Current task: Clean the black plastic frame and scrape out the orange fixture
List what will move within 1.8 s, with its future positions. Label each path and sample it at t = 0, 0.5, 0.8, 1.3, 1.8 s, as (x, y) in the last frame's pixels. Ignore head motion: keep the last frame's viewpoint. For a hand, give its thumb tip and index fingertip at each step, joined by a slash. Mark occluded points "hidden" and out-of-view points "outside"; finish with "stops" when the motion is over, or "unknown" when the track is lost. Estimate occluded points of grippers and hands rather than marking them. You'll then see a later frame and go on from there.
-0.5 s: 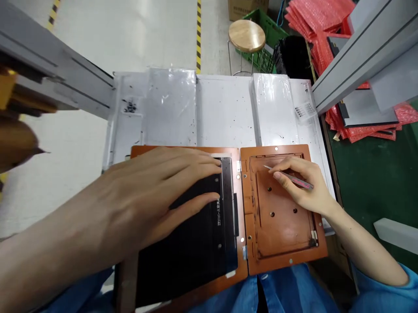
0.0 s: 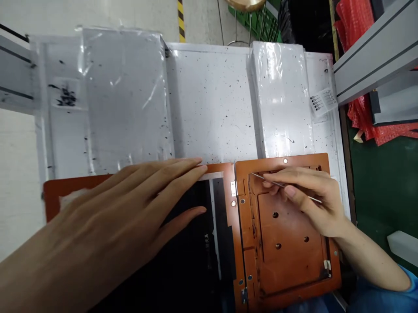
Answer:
thin metal scraping tool: (285, 187) (272, 181) (266, 179) stops
right hand: (280, 191)/(264, 178) (279, 180)/(273, 178) (280, 182)/(267, 176) stops

